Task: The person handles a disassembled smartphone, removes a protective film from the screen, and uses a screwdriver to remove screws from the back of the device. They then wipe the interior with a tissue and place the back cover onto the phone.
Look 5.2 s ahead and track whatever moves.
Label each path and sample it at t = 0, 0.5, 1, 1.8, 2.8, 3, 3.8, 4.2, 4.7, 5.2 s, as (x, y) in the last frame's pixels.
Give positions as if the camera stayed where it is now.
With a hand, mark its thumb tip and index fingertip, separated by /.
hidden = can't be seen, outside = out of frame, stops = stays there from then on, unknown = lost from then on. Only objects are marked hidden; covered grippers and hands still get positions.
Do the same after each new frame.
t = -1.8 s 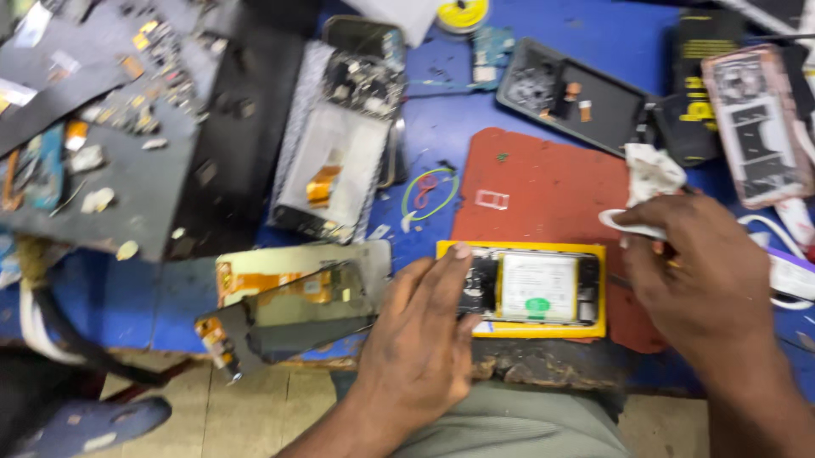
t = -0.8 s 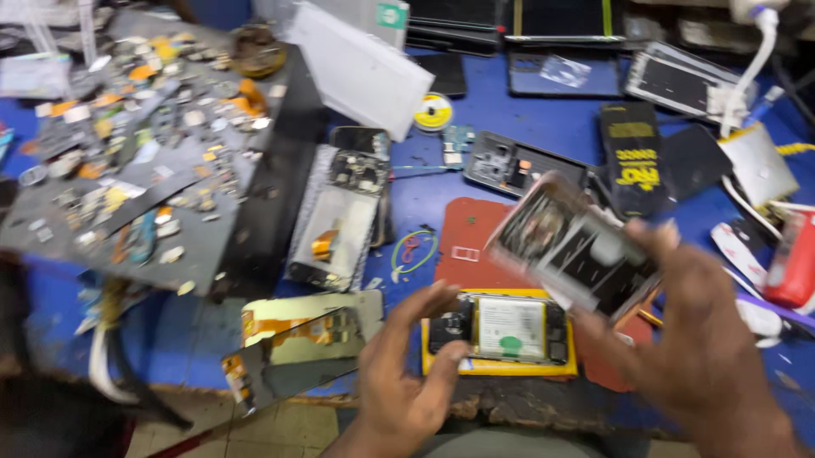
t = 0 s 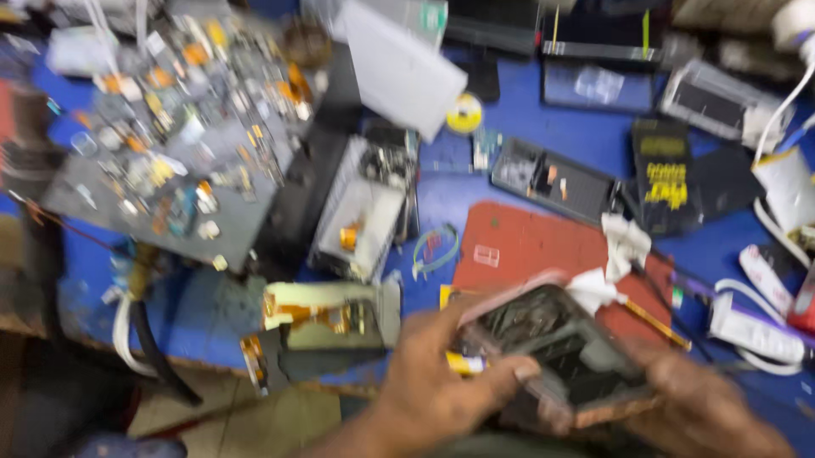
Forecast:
light blue phone back cover with pink rim: (560, 356) (558, 316) (636, 212) (516, 328) (512, 331) (513, 332) (518, 312) (519, 309) (547, 280) (565, 307)
smartphone body with white battery: (520, 407) (520, 407) (520, 407) hidden hidden hidden (516, 316) (517, 314) (541, 322) (560, 331)
left hand: (514, 366)/(506, 299) (443, 353)/(443, 320) (519, 399)/(529, 360) (431, 383)/(437, 364) (450, 374)/(451, 343) (447, 375)/(451, 342) (473, 307)/(493, 288) (484, 303)/(496, 279) (525, 312)/(528, 273) (543, 335)/(553, 280)
right hand: (687, 344)/(640, 324) (616, 387)/(588, 315) (663, 294)/(649, 224) (561, 387)/(521, 345) (555, 390)/(516, 349) (549, 393)/(515, 350) (555, 341)/(554, 306) (564, 332)/(566, 304) (581, 319)/(585, 269) (595, 318)/(597, 286)

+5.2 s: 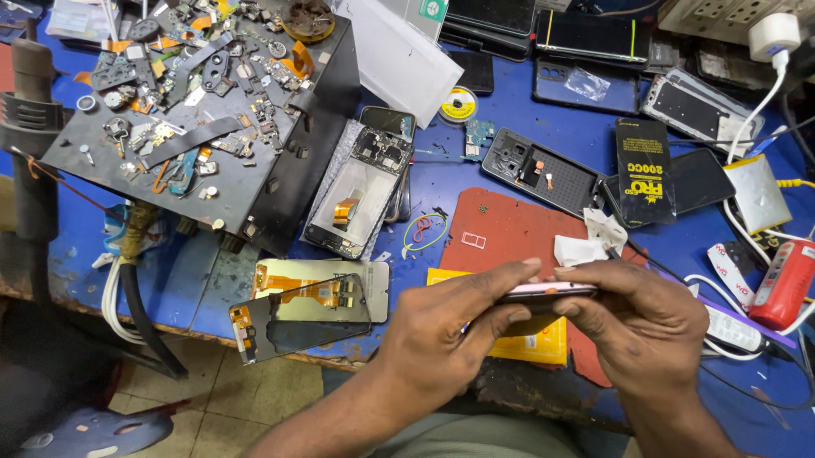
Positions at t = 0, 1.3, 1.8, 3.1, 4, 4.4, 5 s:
light blue phone back cover with pink rim: (541, 288) (559, 310) (525, 322) (495, 322) (546, 325) (558, 307) (547, 318)
smartphone body with white battery: (535, 309) (558, 317) (525, 327) (495, 325) (546, 330) (558, 314) (547, 323)
left hand: (519, 315)/(531, 263) (508, 331)/(510, 302) (469, 332)/(501, 309) (474, 319)/(497, 305) (494, 325)/(534, 299) (537, 324)/(534, 284) (499, 342)/(520, 309)
right hand: (569, 305)/(572, 276) (602, 317)/(608, 294) (560, 337)/(562, 315) (518, 333)/(522, 319) (551, 341)/(565, 312) (568, 327)/(580, 303) (564, 335)/(564, 308)

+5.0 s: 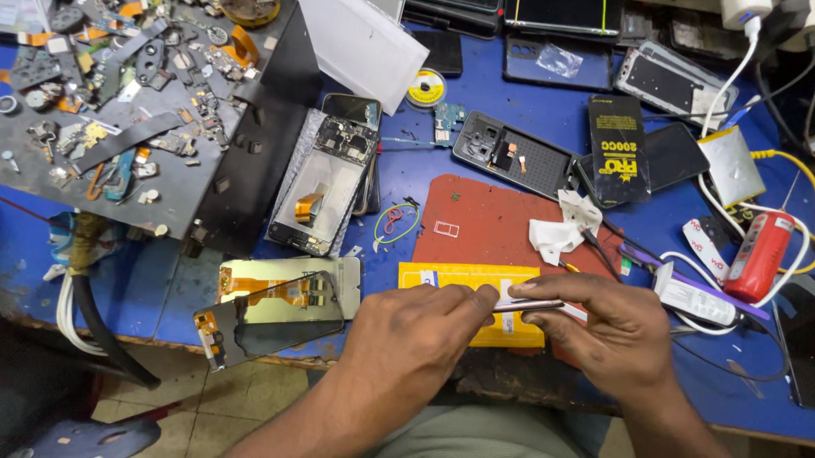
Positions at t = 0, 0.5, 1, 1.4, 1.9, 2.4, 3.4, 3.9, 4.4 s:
light blue phone back cover with pink rim: (520, 303) (494, 302) (487, 326) (478, 334) (447, 328) (433, 322) (515, 337) (511, 341) (511, 314)
smartphone body with white battery: (520, 308) (494, 307) (487, 331) (478, 338) (447, 333) (433, 327) (515, 340) (511, 344) (510, 319)
left hand: (471, 330)/(490, 296) (463, 316)/(463, 297) (467, 339)/(465, 324) (471, 347)/(470, 328) (473, 345)/(470, 280) (471, 337)/(461, 266) (480, 356)/(486, 336) (483, 359)/(484, 340) (492, 330)/(492, 306)
right hand: (539, 318)/(538, 290) (538, 314)/(539, 289) (516, 333)/(521, 320) (507, 342)/(506, 326) (483, 338)/(480, 321) (467, 342)/(458, 314) (529, 349)/(536, 327) (531, 349)/(531, 332) (555, 327)/(561, 303)

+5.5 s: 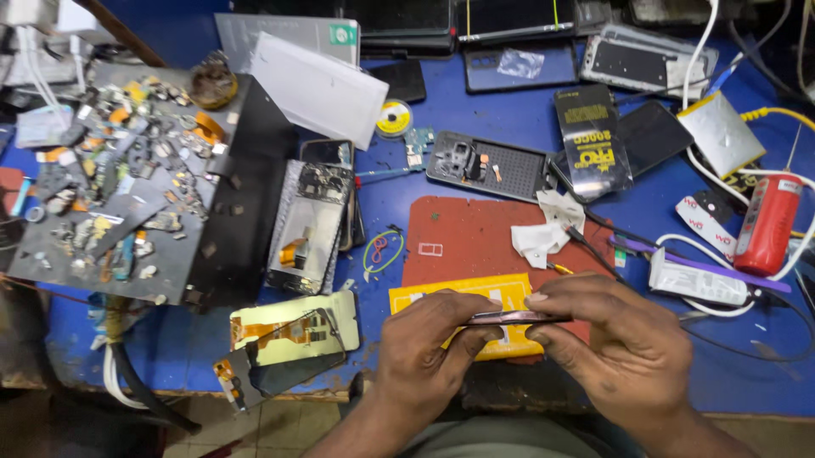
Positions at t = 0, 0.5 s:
smartphone body with white battery: (512, 321) (529, 317)
left hand: (490, 329)/(489, 306) (539, 340)/(491, 296)

